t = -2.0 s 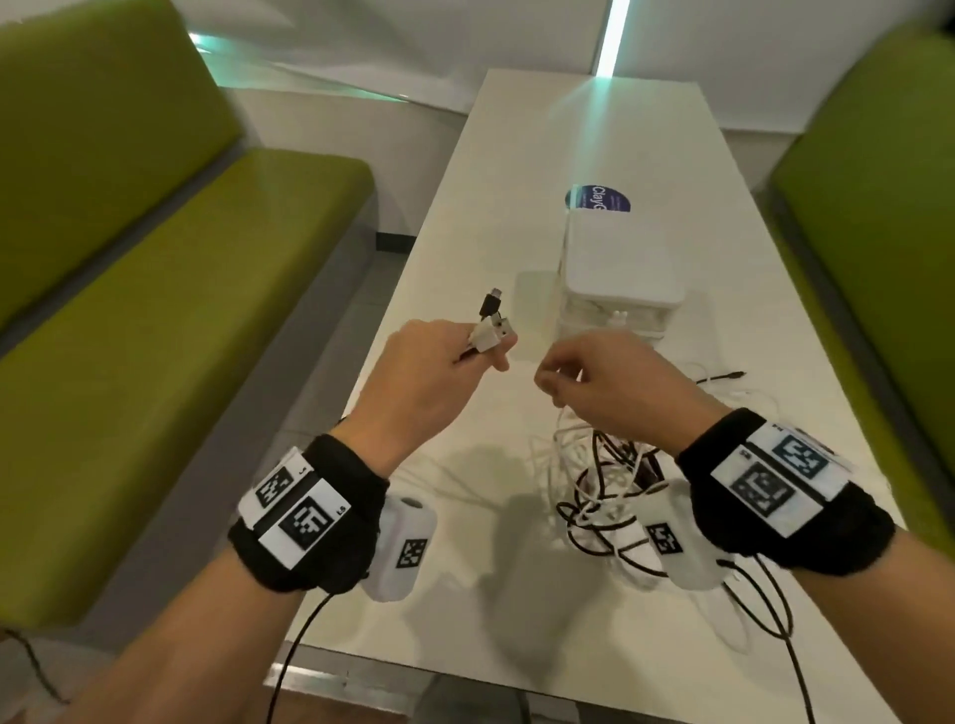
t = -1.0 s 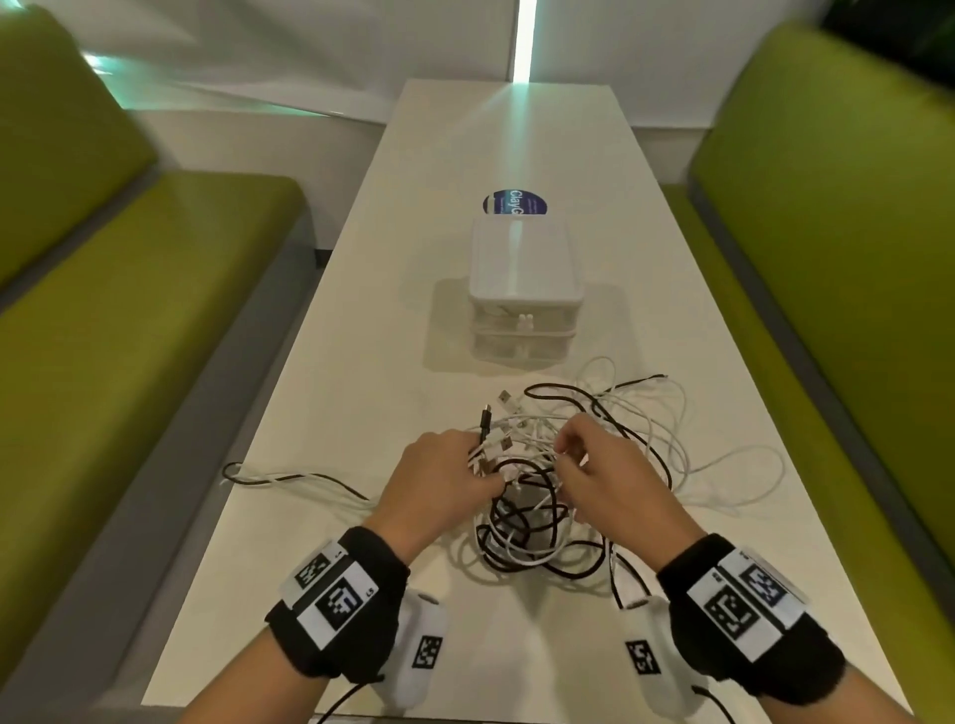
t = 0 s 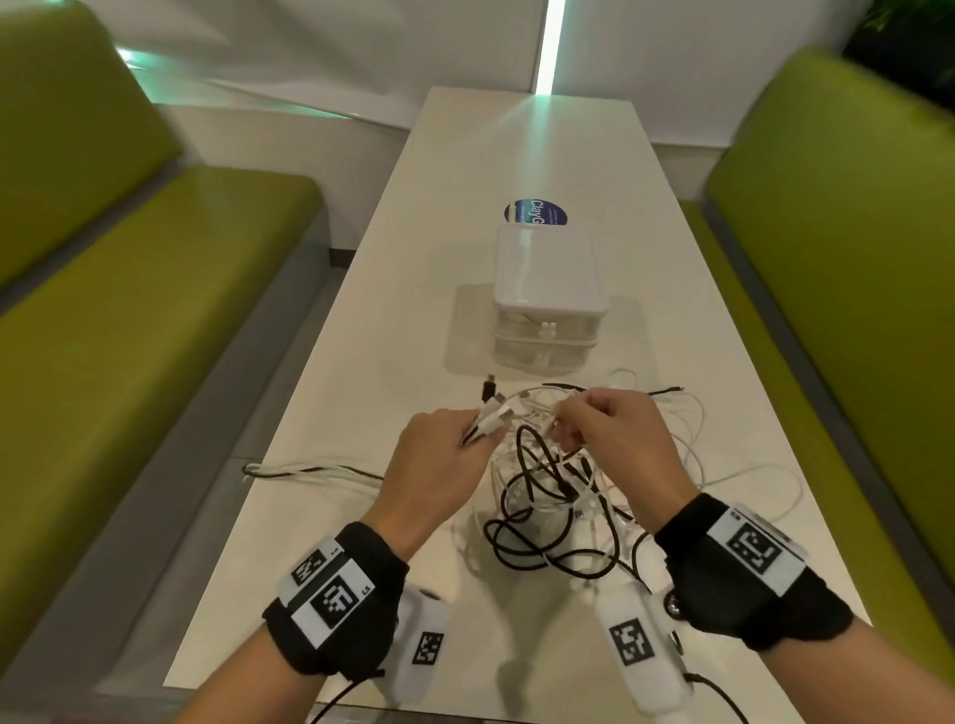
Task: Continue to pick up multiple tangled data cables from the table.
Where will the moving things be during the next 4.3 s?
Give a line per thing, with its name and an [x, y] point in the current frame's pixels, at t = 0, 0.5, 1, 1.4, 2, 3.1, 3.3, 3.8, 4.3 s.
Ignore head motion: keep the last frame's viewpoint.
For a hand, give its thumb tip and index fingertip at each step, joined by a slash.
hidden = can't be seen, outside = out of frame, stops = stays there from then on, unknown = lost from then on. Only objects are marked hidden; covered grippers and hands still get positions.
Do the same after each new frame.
bundle of data cables with gathered plugs: [491, 415] [465, 393] [454, 398] [420, 385] [419, 392] [274, 335] [270, 335] [446, 420] [479, 423]
tangle of black and white cables: [560, 485] [545, 490] [539, 492] [540, 494] [551, 492] [556, 489] [552, 487] [559, 477] [557, 492]
left hand: [510, 417]/[474, 466] [525, 402]/[501, 420] [512, 404]/[513, 379] [502, 384]/[505, 358] [463, 364]/[508, 400] [288, 286]/[361, 366] [288, 282]/[360, 366] [477, 403]/[477, 445] [498, 425]/[485, 452]
right hand: [560, 405]/[552, 428] [526, 384]/[529, 406] [515, 398]/[511, 420] [493, 406]/[487, 424] [462, 427]/[468, 454] [529, 451]/[495, 455] [558, 465]/[508, 465] [501, 524]/[504, 525] [521, 459]/[525, 458]

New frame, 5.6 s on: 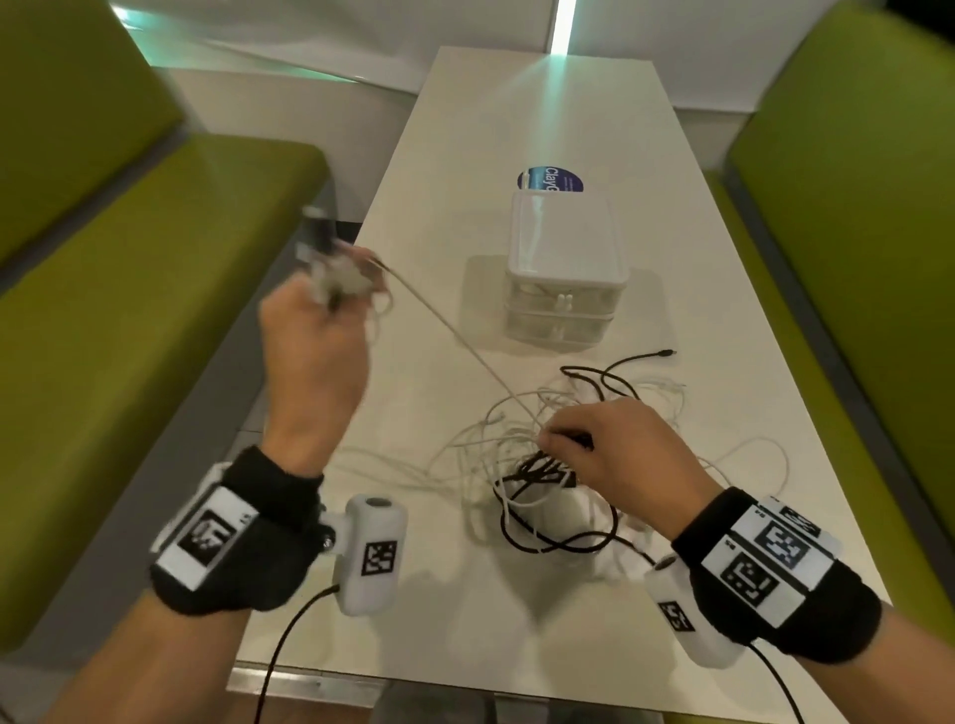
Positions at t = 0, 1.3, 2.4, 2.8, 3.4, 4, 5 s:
bundle of data cables with gathered plugs: [336, 272] [399, 327] [247, 302] [235, 314] outside [62, 282] [507, 429]
tangle of black and white cables: [564, 475] [564, 476] [558, 481] [563, 443] [563, 443] [563, 443] [570, 485]
left hand: [355, 271]/[388, 283] [391, 341]/[421, 348] [240, 311]/[256, 328] [221, 325]/[248, 337] outside [93, 290]/[137, 305] [527, 441]/[516, 463]
right hand: [538, 431]/[548, 453] [530, 436]/[522, 438] [512, 443]/[520, 461] [439, 421]/[443, 435] [355, 438]/[349, 435] [200, 434]/[189, 390] [588, 429]/[568, 443]

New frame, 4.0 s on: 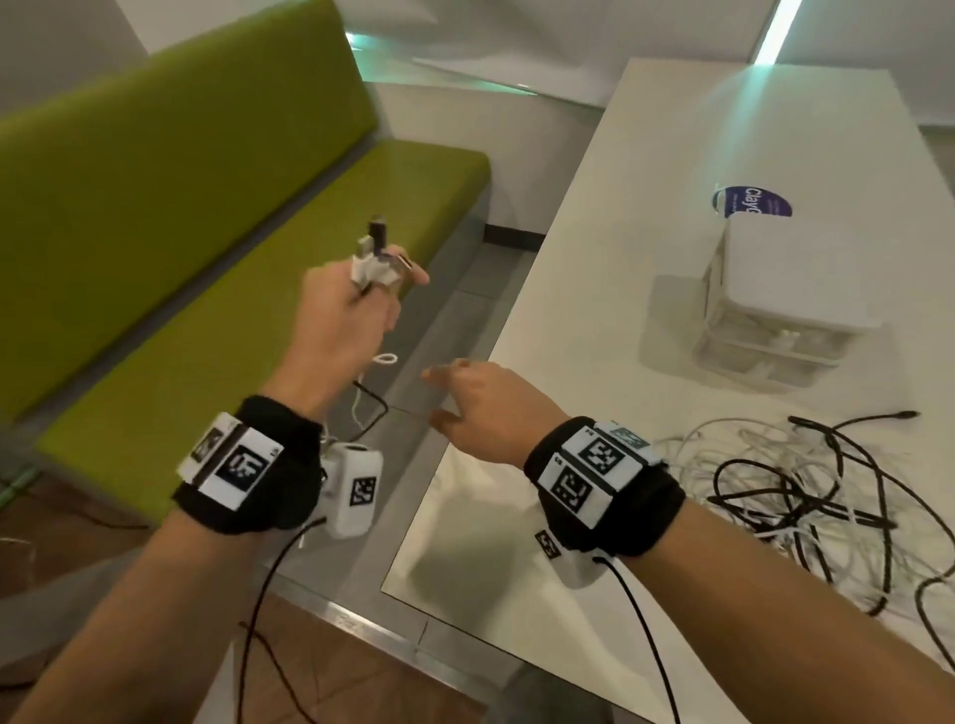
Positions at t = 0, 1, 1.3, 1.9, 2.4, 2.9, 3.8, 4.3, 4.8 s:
bundle of data cables with gathered plugs: [375, 266] [719, 466] [744, 461] [732, 463] [750, 482] [741, 386] [621, 263] [685, 315] [691, 254]
tangle of black and white cables: [791, 500] [811, 545] [799, 538] [780, 543] [791, 535] [809, 538] [750, 499] [749, 512] [755, 497]
left hand: [386, 274]/[425, 292] [746, 483]/[723, 503] [768, 474]/[778, 506] [757, 465]/[761, 482] [748, 490]/[709, 514] [827, 401]/[803, 389] [657, 238]/[693, 301] [729, 287]/[718, 360] [758, 228]/[759, 290]
right hand: [430, 408]/[420, 368] [839, 488]/[809, 498] [879, 519]/[839, 531] [808, 511]/[799, 515] [811, 454]/[823, 474] [795, 404]/[775, 423] [931, 472]/[812, 417] [704, 443]/[680, 410] [762, 411]/[793, 451]

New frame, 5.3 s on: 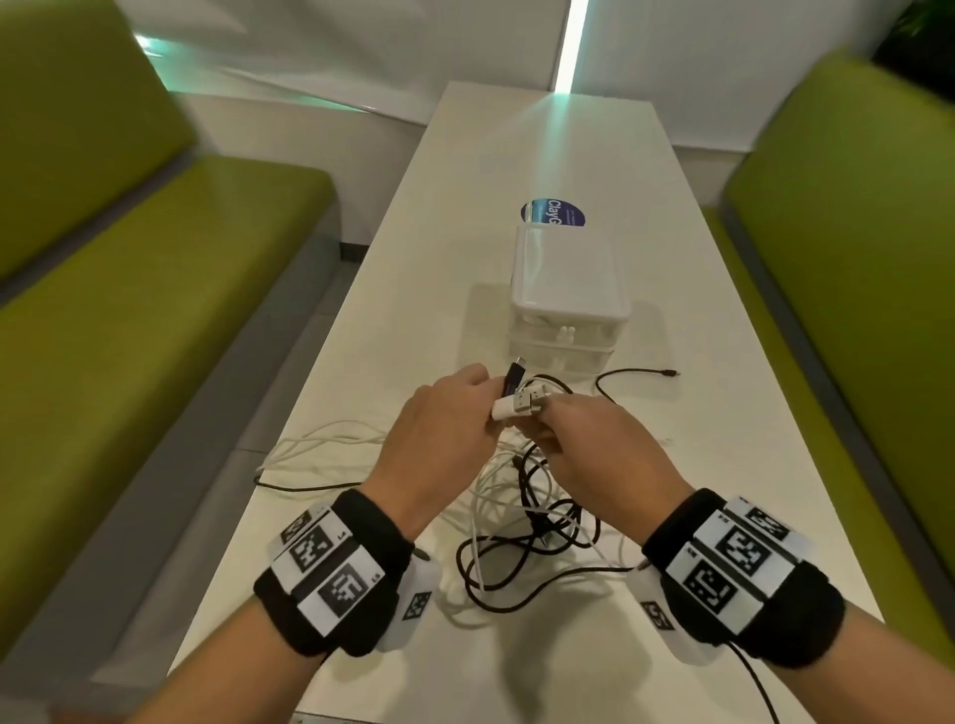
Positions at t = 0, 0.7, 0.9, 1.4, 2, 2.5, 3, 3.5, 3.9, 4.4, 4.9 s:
bundle of data cables with gathered plugs: [516, 400] [331, 275] [337, 272] [534, 414] [435, 332] [400, 326] [378, 319] [463, 359] [501, 366] [503, 367] [499, 359]
tangle of black and white cables: [530, 515] [527, 471] [530, 478] [533, 500] [534, 470] [542, 472] [551, 464] [550, 449] [547, 458] [544, 481] [550, 493]
left hand: [508, 402]/[503, 410] [364, 249]/[387, 278] [372, 248]/[406, 283] [537, 409]/[569, 393] [432, 330]/[466, 347] [410, 325]/[438, 341] [401, 314]/[425, 334] [482, 353]/[483, 388] [539, 376]/[518, 399] [520, 374]/[502, 392] [504, 370]/[515, 389]
right hand: [523, 419]/[526, 428] [526, 421]/[514, 411] [534, 409]/[543, 433] [547, 404]/[553, 439] [558, 418]/[520, 380] [580, 415]/[557, 390] [592, 393]/[567, 365] [585, 377]/[578, 366] [573, 388]/[578, 358] [565, 419]/[560, 361] [551, 442]/[538, 420]

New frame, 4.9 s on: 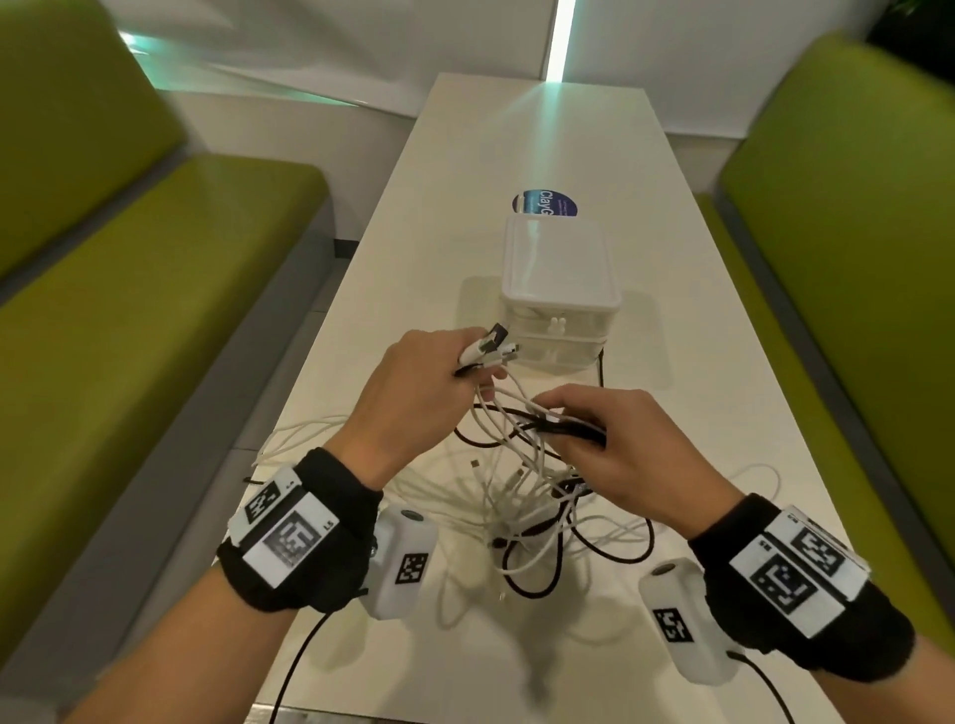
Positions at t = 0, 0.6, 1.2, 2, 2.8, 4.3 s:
bundle of data cables with gathered plugs: [486, 351] [493, 396] [460, 340] [469, 281] [499, 285] [522, 396]
tangle of black and white cables: [540, 485] [555, 471] [556, 469] [501, 433] [522, 480] [596, 495]
left hand: [492, 362]/[503, 381] [510, 398]/[526, 422] [479, 357]/[487, 386] [487, 289]/[487, 322] [533, 302]/[541, 335] [483, 408]/[507, 419]
right hand: [541, 433]/[527, 412] [583, 392]/[572, 375] [601, 393]/[569, 392] [507, 343]/[520, 341] [499, 329]/[505, 365] [515, 429]/[534, 421]

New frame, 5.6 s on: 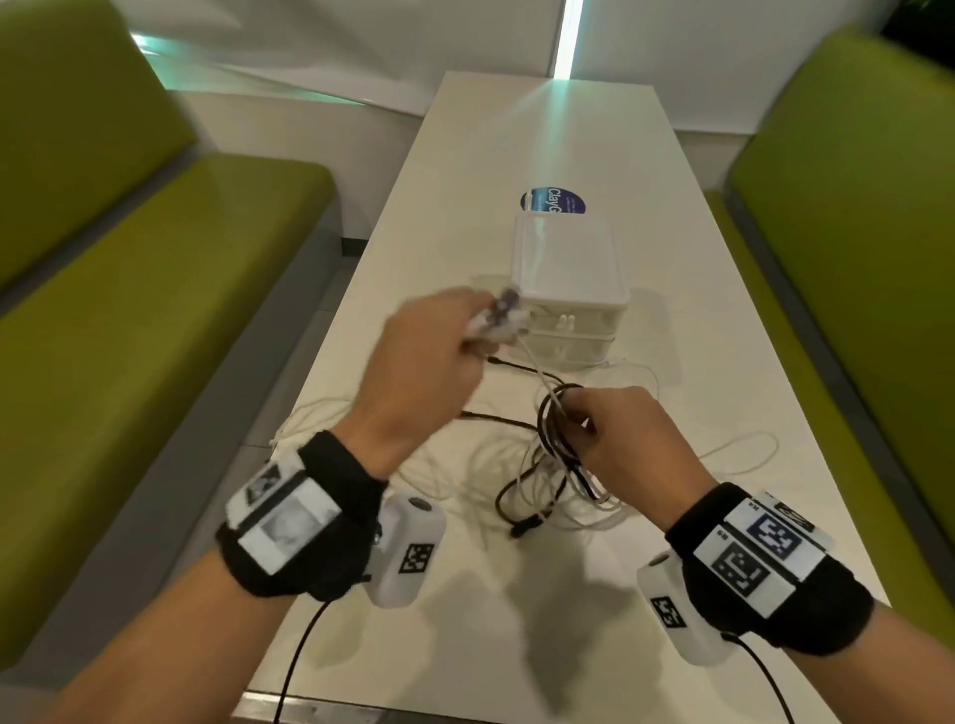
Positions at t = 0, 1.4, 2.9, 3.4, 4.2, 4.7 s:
bundle of data cables with gathered plugs: [498, 319] [419, 354] [227, 352] [302, 334] [460, 394] [466, 323]
tangle of black and white cables: [564, 466] [536, 483] [523, 490] [523, 490] [538, 488] [538, 491]
left hand: [479, 339]/[510, 338] [403, 364]/[420, 383] [228, 362]/[193, 368] [287, 349]/[300, 364] [452, 407]/[444, 398] [487, 327]/[472, 342]
right hand: [558, 416]/[567, 433] [529, 427]/[526, 416] [441, 426]/[432, 440] [441, 415]/[435, 426] [513, 404]/[548, 446] [487, 391]/[493, 404]

